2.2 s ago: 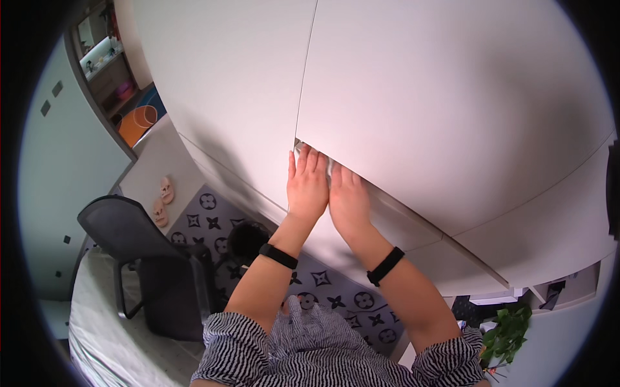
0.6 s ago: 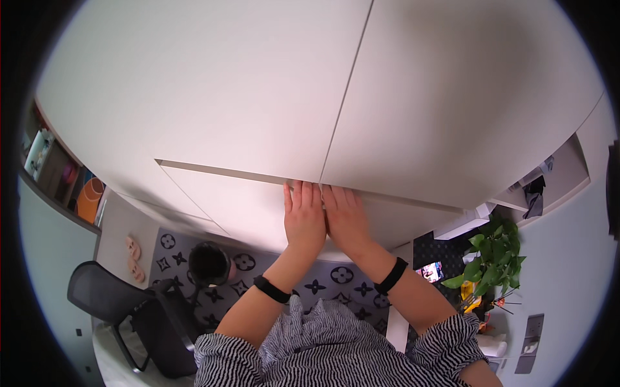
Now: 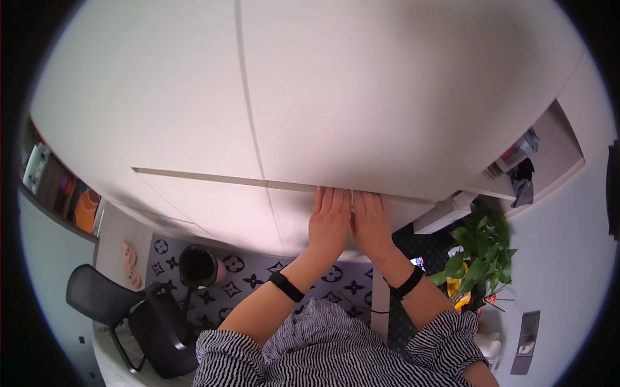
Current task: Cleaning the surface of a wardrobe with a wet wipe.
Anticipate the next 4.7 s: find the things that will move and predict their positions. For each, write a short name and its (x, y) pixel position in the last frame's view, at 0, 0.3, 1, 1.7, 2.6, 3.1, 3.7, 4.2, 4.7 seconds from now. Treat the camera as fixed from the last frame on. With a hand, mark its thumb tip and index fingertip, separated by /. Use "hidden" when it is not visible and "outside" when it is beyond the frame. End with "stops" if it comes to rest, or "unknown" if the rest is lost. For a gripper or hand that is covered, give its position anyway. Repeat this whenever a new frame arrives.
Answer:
white wet wipe: hidden hidden (401, 203) (336, 197) (282, 219) (276, 208) (235, 190) (230, 195) (203, 190)
white wet wipe: (353, 198) (389, 204) (411, 206) (352, 201) (300, 214) (287, 199) (238, 183) (233, 193) (206, 184)
left hand: (343, 212)/(345, 187) (378, 217)/(383, 195) (392, 225)/(398, 211) (343, 223)/(344, 208) (298, 241)/(282, 213) (286, 226)/(275, 206) (241, 196)/(239, 193) (228, 196)/(227, 195) (201, 189)/(198, 187)
right hand: (355, 215)/(356, 187) (387, 216)/(392, 192) (415, 214)/(415, 209) (360, 208)/(358, 204) (303, 237)/(293, 219) (287, 224)/(277, 207) (245, 208)/(234, 194) (236, 209)/(232, 200) (205, 197)/(202, 192)

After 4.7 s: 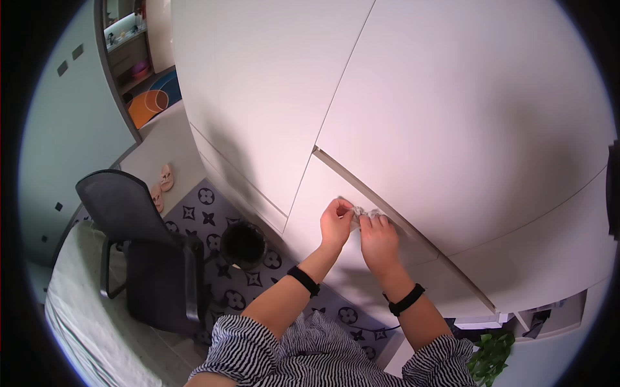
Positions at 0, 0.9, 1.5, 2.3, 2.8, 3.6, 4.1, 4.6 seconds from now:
white wet wipe: (352, 212) (345, 160) (333, 80) (422, 124) (460, 143) (514, 177) (541, 186) (530, 208)
white wet wipe: (373, 216) (387, 177) (439, 104) (473, 150) (494, 162) (531, 195) (554, 205) (542, 232)
left hand: (349, 209)/(348, 206) (339, 155)/(338, 148) (363, 122)/(350, 79) (427, 172)/(438, 141) (458, 188)/(467, 166) (503, 219)/(510, 202) (525, 225)/(533, 210) (511, 240)/(520, 227)
right hand: (364, 226)/(363, 219) (390, 201)/(391, 191) (404, 156)/(425, 113) (438, 192)/(463, 158) (459, 209)/(486, 176) (491, 238)/(525, 210) (516, 246)/(546, 222) (515, 262)/(538, 242)

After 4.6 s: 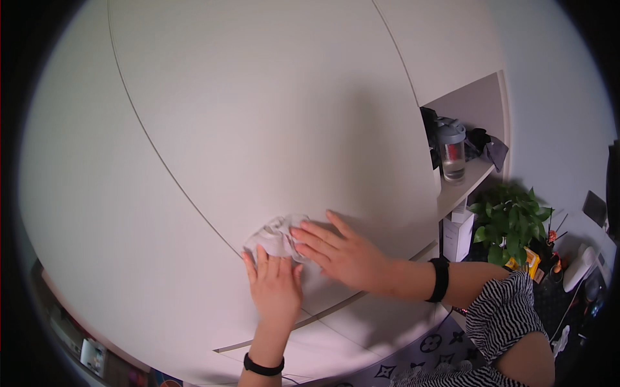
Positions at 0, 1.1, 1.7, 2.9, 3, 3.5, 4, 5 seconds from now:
white wet wipe: (270, 241) (306, 189) (307, 202) (240, 81) (240, 65) (328, 36) (372, 46) (391, 87)
white wet wipe: (295, 229) (342, 169) (336, 171) (271, 47) (265, 34) (349, 16) (385, 31) (402, 76)
left hand: (298, 267)/(287, 255) (322, 218)/(313, 198) (333, 233)/(327, 216) (247, 101)/(240, 58) (240, 86)/(235, 44) (324, 52)/(327, 15) (367, 62)/(372, 27) (381, 100)/(394, 69)
right hand: (321, 267)/(300, 242) (354, 229)/(340, 186) (360, 213)/(338, 187) (279, 126)/(264, 62) (272, 109)/(257, 47) (344, 84)/(344, 26) (381, 95)/(383, 42) (390, 137)/(402, 87)

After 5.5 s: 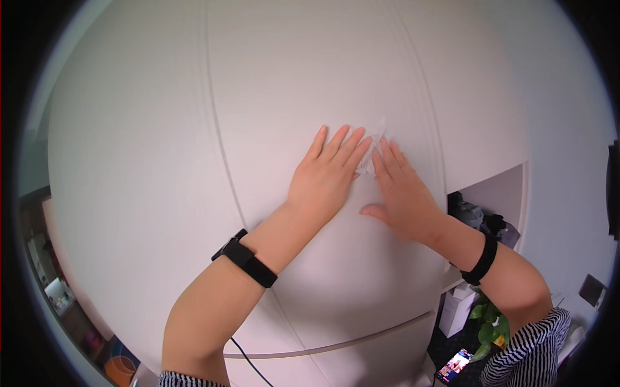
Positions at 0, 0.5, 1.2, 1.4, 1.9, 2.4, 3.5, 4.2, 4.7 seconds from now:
white wet wipe: (361, 162) (324, 153) (283, 160) (274, 171) (247, 219) (260, 269) (302, 268) (325, 250) (331, 207)
white wet wipe: (380, 140) (344, 139) (298, 140) (290, 150) (272, 200) (259, 244) (311, 251) (336, 236) (339, 185)
left hand: (354, 173)/(366, 139) (323, 166)/(326, 133) (286, 171)/(281, 141) (275, 183)/(270, 152) (251, 231)/(241, 203) (265, 279)/(250, 254) (303, 280)/(302, 255) (326, 266)/(328, 239) (329, 218)/(328, 189)

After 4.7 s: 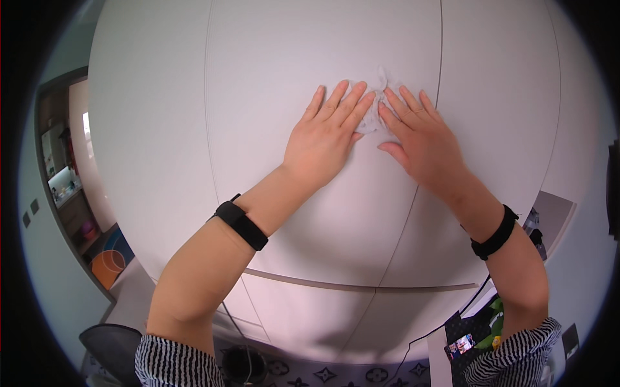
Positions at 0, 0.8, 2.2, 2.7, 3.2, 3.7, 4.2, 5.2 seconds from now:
white wet wipe: (366, 118) (383, 146) (394, 187) (386, 162) (343, 179) (295, 164) (276, 219) (263, 275)
white wet wipe: (386, 97) (402, 136) (415, 175) (408, 143) (362, 166) (312, 144) (285, 200) (264, 272)
left hand: (357, 132)/(371, 93) (363, 171)/(389, 140) (379, 199)/(402, 170) (368, 177)/(391, 147) (333, 197)/(350, 166) (291, 182)/(294, 145) (278, 233)/(273, 204) (271, 288)/(263, 270)
right hand: (384, 148)/(383, 109) (403, 177)/(400, 154) (407, 211)/(409, 184) (406, 181)/(402, 157) (366, 201)/(362, 177) (322, 191)/(309, 160) (299, 238)/(282, 212) (282, 291)/(269, 276)

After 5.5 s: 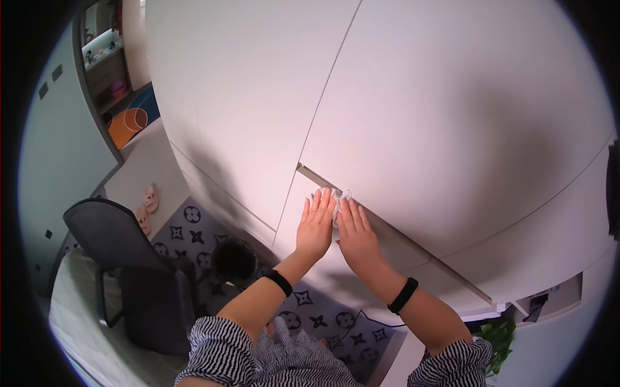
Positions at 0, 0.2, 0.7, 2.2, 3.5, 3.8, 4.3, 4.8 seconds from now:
white wet wipe: (327, 197) (336, 201) hidden (488, 298) (386, 193) (341, 177) (308, 162) (306, 163)
white wet wipe: (345, 199) (350, 204) (380, 231) hidden (407, 201) (367, 184) (333, 166) (327, 167)
right hand: (343, 231)/(342, 209) (349, 237)/(349, 215) (376, 261)/(378, 242) (459, 314)/(479, 302) (378, 232)/(396, 207) (339, 215)/(354, 192) (308, 202)/(318, 177) (309, 202)/(315, 178)

